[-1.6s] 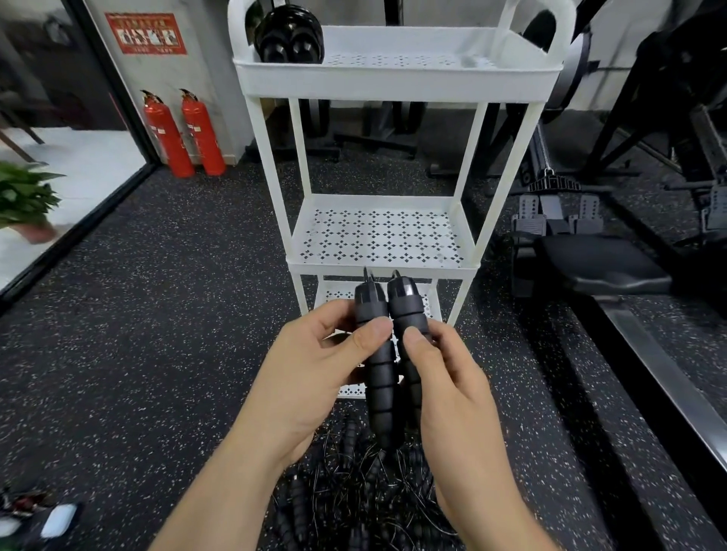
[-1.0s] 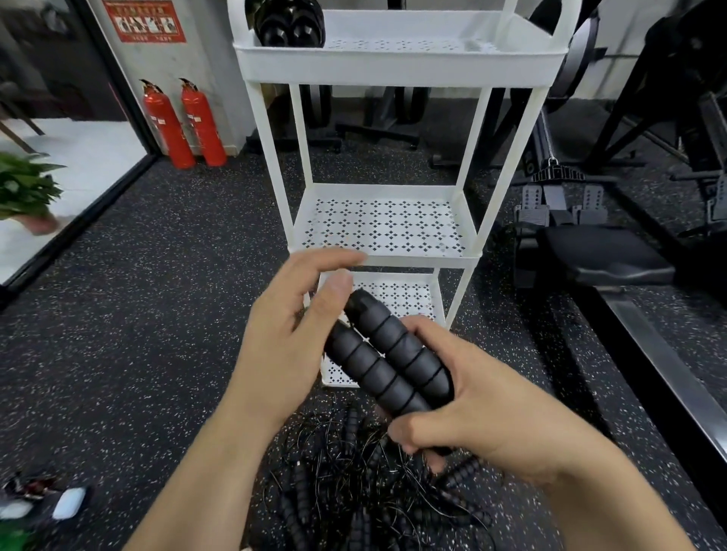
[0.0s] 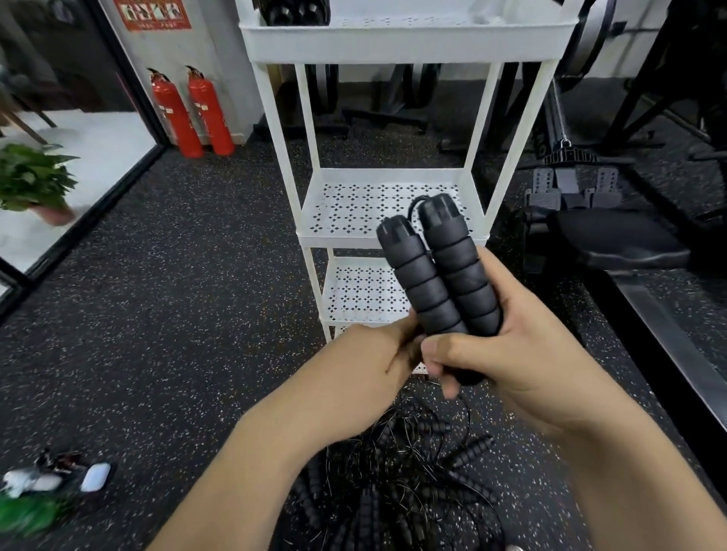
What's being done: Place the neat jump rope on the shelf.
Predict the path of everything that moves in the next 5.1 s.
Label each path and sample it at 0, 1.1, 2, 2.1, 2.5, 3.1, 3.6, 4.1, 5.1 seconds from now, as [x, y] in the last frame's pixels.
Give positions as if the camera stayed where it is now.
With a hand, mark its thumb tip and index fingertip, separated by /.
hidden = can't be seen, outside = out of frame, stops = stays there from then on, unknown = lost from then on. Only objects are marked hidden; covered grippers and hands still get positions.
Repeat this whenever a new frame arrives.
black jump rope with foam handles: [445, 278] [431, 302] [393, 423] [394, 420] [447, 263] [405, 389] [417, 315] [451, 287] [462, 257]
left hand: [414, 345]/[421, 367] [387, 319]/[389, 344] [415, 363]/[376, 362] [404, 327]/[375, 348] [383, 266]/[383, 322] [408, 353]/[387, 342] [358, 300]/[374, 320] [399, 320]/[383, 342] [409, 319]/[419, 348]
right hand: [423, 350]/[424, 276] [419, 380]/[420, 315] [438, 480]/[390, 410] [436, 479]/[410, 418] [425, 336]/[426, 281] [442, 440]/[422, 397] [432, 394]/[402, 328] [442, 333]/[465, 284] [451, 312]/[459, 269]

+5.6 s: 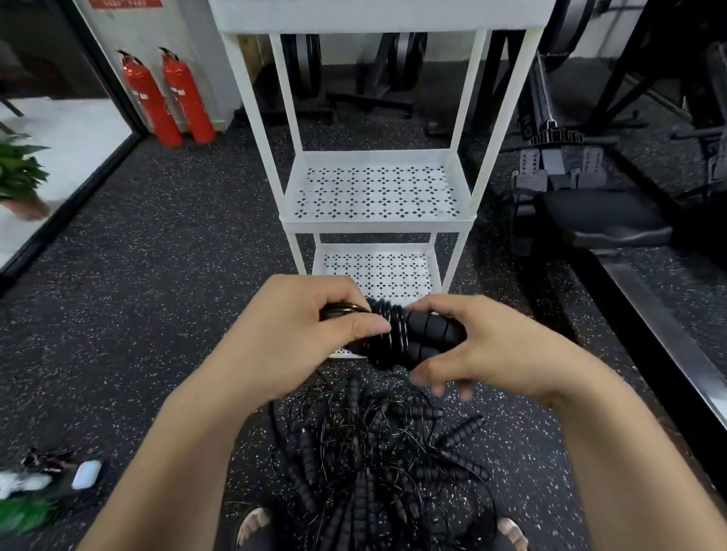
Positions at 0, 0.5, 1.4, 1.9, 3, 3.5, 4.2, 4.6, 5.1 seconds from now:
black jump rope with foam handles: [398, 334] [386, 370] [430, 284] [370, 368] [349, 239] outside outside outside outside
left hand: [387, 322]/[370, 333] [368, 307]/[357, 311] [386, 327]/[382, 344] [362, 322]/[362, 305] [354, 230]/[379, 247] outside/[318, 6] outside outside outside
right hand: [419, 381]/[404, 336] [434, 428]/[392, 363] [427, 321]/[455, 284] [404, 406]/[387, 346] [338, 286]/[385, 257] [354, 44]/[400, 9] outside outside outside

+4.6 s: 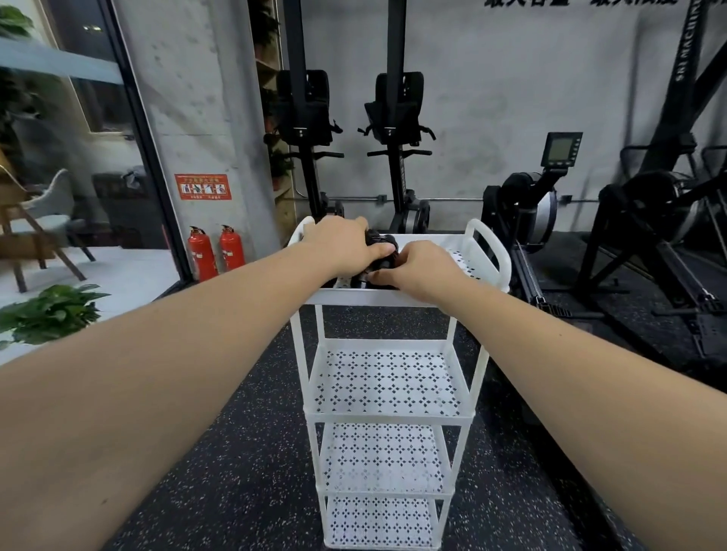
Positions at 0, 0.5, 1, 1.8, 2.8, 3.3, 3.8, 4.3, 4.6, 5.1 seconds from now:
black jump rope with foam handles: [377, 255] [372, 260] [385, 257] [371, 263] [385, 263] [384, 262] [411, 261] [442, 394] [453, 404] [462, 413]
left hand: [392, 242]/[361, 234] [364, 255]/[357, 258] [373, 242]/[373, 231] [364, 261]/[362, 255] [376, 245]/[370, 246] [357, 244]/[365, 239] [373, 277]/[374, 244] [384, 433]/[387, 428] [377, 453]/[381, 465] [378, 446]/[393, 438]
right hand: [370, 273]/[404, 280] [367, 275]/[379, 246] [375, 270]/[387, 242] [397, 273]/[383, 252] [405, 257]/[397, 241] [365, 243]/[375, 258] [412, 242]/[393, 251] [448, 394]/[423, 382] [462, 401]/[449, 389] [451, 428]/[469, 393]

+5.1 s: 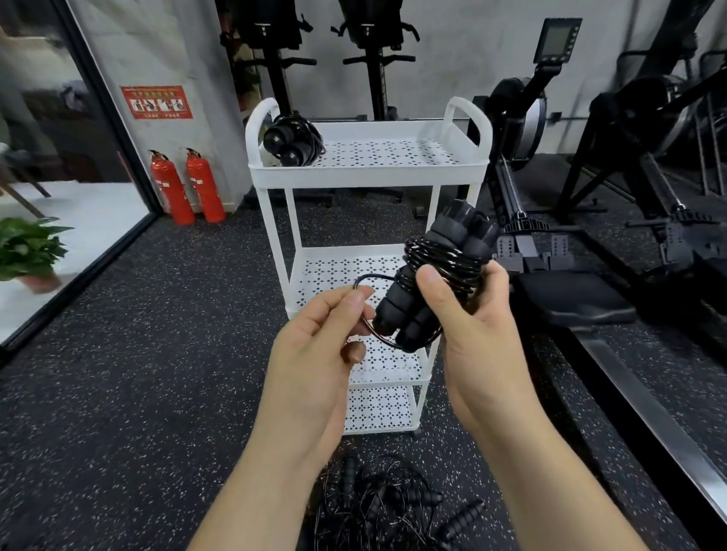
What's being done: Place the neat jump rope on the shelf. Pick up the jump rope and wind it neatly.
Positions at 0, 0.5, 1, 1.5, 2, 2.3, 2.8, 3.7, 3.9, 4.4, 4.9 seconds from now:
black jump rope with foam handles: [438, 275] [416, 290] [374, 312] [386, 308] [353, 99] [351, 144] [364, 149] [360, 143] stops
black jump rope with foam handles: [460, 519] [460, 519] [460, 519] [460, 519] [460, 519] [460, 519] [460, 519] [460, 519] [460, 519] [460, 519] [459, 495]
left hand: [355, 303]/[369, 295] [344, 299]/[354, 293] [332, 298]/[347, 298] [327, 278]/[354, 284] [257, 266]/[293, 264] [261, 277]/[289, 279] [281, 285]/[305, 284] [319, 322]/[336, 324] [352, 359]/[360, 367] [399, 472]/[402, 477] [424, 523]/[421, 502]
right hand: [426, 274]/[445, 254] [416, 280]/[420, 273] [363, 310]/[377, 293] [378, 296]/[380, 288] [327, 68]/[337, 89] [313, 122]/[336, 137] [344, 92]/[380, 111] [367, 253]/[380, 263] [390, 350]/[396, 359] [440, 472]/[440, 475] [470, 546]/[454, 510]

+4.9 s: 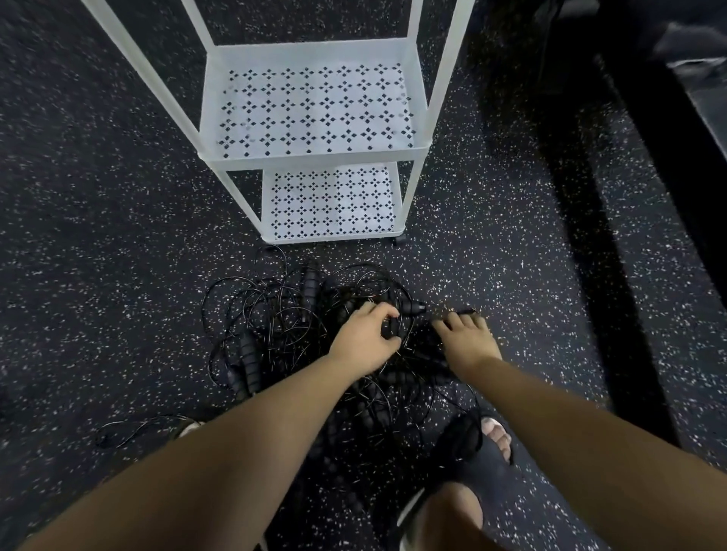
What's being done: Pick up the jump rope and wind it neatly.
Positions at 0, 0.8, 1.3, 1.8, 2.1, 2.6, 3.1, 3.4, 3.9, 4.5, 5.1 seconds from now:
black jump rope with foam handles: [457, 317] [481, 318] hidden hidden hidden hidden hidden hidden hidden hidden hidden
left hand: [399, 339]/[398, 316] [432, 318]/[432, 312] [398, 273]/[389, 295] [400, 197]/[381, 248] [260, 222]/[328, 213] [293, 116]/[212, 227] outside/[185, 59] unknown
right hand: [453, 355]/[438, 320] [467, 333]/[474, 325] [542, 306]/[557, 294] [477, 221]/[501, 185] unknown

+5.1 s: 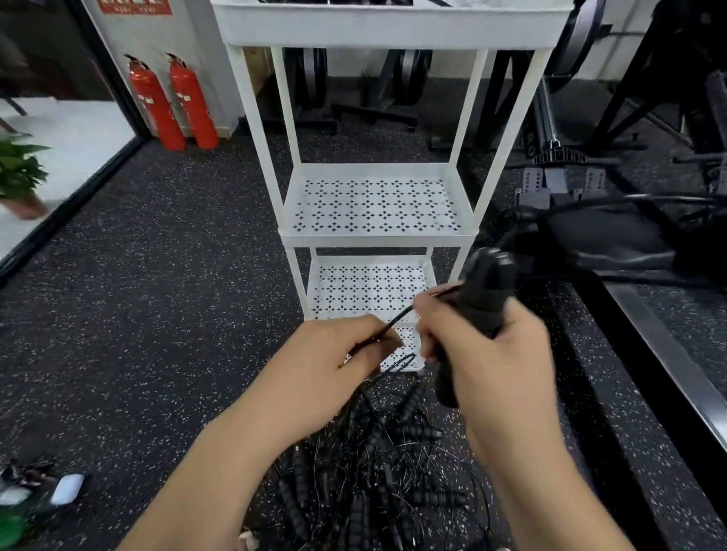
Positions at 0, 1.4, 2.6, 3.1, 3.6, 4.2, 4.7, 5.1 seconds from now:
black jump rope with foam handles: [475, 324] [478, 332] [442, 344] [534, 311] [440, 344] [521, 319] [448, 339] [496, 326]
left hand: [385, 347]/[397, 353] [394, 345]/[396, 356] [377, 340]/[398, 339] [390, 342]/[391, 357] [376, 335]/[386, 348] [376, 312]/[389, 325] [380, 318]/[392, 330] [392, 323]/[393, 335]
right hand: [419, 301]/[427, 309] [421, 309]/[426, 308] [396, 322]/[401, 327] [480, 276]/[492, 295] [393, 324]/[400, 325] [475, 283]/[492, 296] [395, 313]/[401, 319] [441, 295]/[459, 308]

